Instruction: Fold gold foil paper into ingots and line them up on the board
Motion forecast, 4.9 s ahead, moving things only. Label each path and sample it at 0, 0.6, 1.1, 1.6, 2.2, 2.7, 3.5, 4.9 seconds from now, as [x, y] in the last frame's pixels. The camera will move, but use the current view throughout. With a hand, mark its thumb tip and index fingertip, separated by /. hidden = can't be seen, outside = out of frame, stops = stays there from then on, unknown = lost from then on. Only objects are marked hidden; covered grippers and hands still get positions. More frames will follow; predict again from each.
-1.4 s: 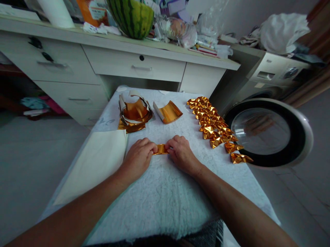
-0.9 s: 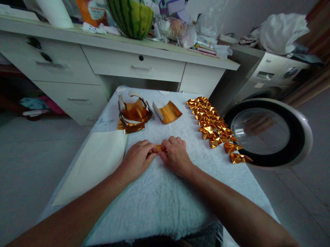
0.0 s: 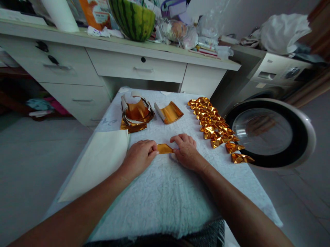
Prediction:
right hand: [175, 150]/[169, 142] [172, 152]/[169, 150] [171, 150]/[168, 151] [172, 149]/[169, 149] [171, 149]/[169, 150] [170, 151]/[167, 150] [170, 152]/[168, 151] [179, 156]/[179, 149]

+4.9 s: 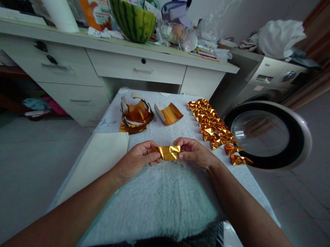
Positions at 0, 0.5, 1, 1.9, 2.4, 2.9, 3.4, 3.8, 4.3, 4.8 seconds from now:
gold foil ingot: [169, 153] [170, 156] [169, 159] [169, 157] [169, 155] [169, 149] [168, 150] [170, 149] [196, 142] [222, 152]
left hand: [162, 155]/[158, 153] [162, 160]/[159, 158] [163, 163]/[160, 160] [163, 159]/[160, 160] [162, 157]/[160, 155] [158, 155]/[161, 156] [157, 155]/[161, 158] [156, 155]/[167, 147] [159, 158]/[166, 152] [159, 158]/[165, 154]
right hand: [179, 158]/[179, 150] [179, 161]/[177, 153] [178, 162]/[177, 155] [179, 157]/[179, 154] [177, 154]/[178, 153] [178, 149]/[176, 145] [175, 147]/[177, 147] [176, 145]/[178, 145] [204, 135]/[202, 135] [234, 147]/[230, 146]

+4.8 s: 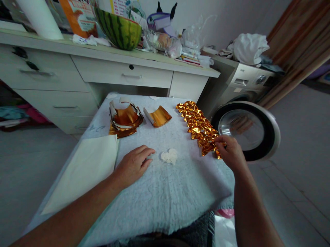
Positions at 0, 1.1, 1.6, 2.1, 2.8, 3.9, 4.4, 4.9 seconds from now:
gold foil sheet with white back: hidden hidden hidden hidden [160, 115] [156, 137] [157, 145] [155, 149]
left hand: [149, 159]/[155, 155] [150, 159]/[154, 157] [151, 159]/[154, 158] [148, 156]/[152, 156] [144, 154]/[148, 155] [146, 153]/[146, 142] [148, 154]/[146, 159] [147, 152]/[145, 148]
right hand: [217, 143]/[214, 142] [214, 144]/[213, 144] [195, 140]/[192, 137] [158, 145]/[156, 145] [153, 123]/[153, 124] [167, 148]/[172, 146] [165, 151]/[167, 151] [163, 147]/[164, 149]

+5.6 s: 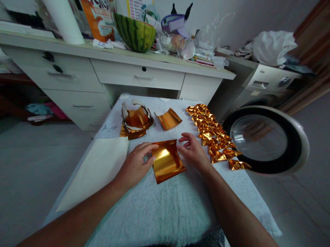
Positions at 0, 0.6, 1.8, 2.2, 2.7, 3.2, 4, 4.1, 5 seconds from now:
gold foil sheet with white back: [168, 161] [165, 157] [168, 165] [166, 160] [164, 151] [167, 152] [164, 157] stops
left hand: [154, 156]/[159, 147] [156, 159]/[158, 147] [145, 157]/[154, 153] [150, 160]/[160, 154] [157, 158]/[155, 158] [154, 159]/[154, 162] [156, 153]/[154, 154] stops
right hand: [177, 146]/[180, 136] [177, 144]/[179, 146] [181, 155]/[174, 152] [181, 154]/[174, 155] [174, 151]/[178, 157] [173, 151]/[174, 152] [172, 149]/[176, 150] stops

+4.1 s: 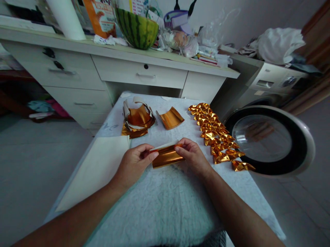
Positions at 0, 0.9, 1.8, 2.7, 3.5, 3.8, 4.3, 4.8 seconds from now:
left hand: [158, 153]/[157, 154] [157, 152]/[158, 152] [157, 151]/[158, 152] [156, 151]/[158, 152] [155, 153]/[154, 160] [154, 154]/[152, 160] [153, 155]/[152, 159] [153, 155]/[156, 149]
right hand: [175, 149]/[179, 150] [175, 147]/[180, 149] [176, 147]/[181, 149] [176, 147]/[181, 148] [175, 149]/[175, 139] [175, 151]/[174, 139] [175, 151]/[173, 141] [173, 151]/[171, 152]

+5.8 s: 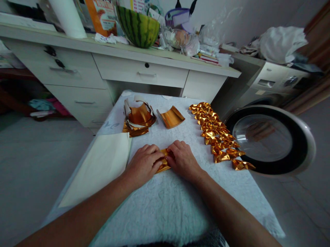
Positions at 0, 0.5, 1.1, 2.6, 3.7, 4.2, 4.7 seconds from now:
gold foil sheet with white back: [163, 161] [165, 161] [164, 161] [167, 159] [164, 153] [163, 150] [163, 151]
left hand: [162, 161]/[165, 160] [161, 166]/[165, 156] [161, 173]/[166, 156] [160, 177]/[166, 158] [157, 159]/[159, 164] [155, 156]/[159, 161] [155, 159]/[158, 164]
right hand: [167, 157]/[168, 153] [163, 161]/[167, 154] [157, 167]/[167, 155] [181, 162]/[176, 142] [176, 160]/[168, 156] [178, 158]/[171, 157] [177, 159]/[171, 159]

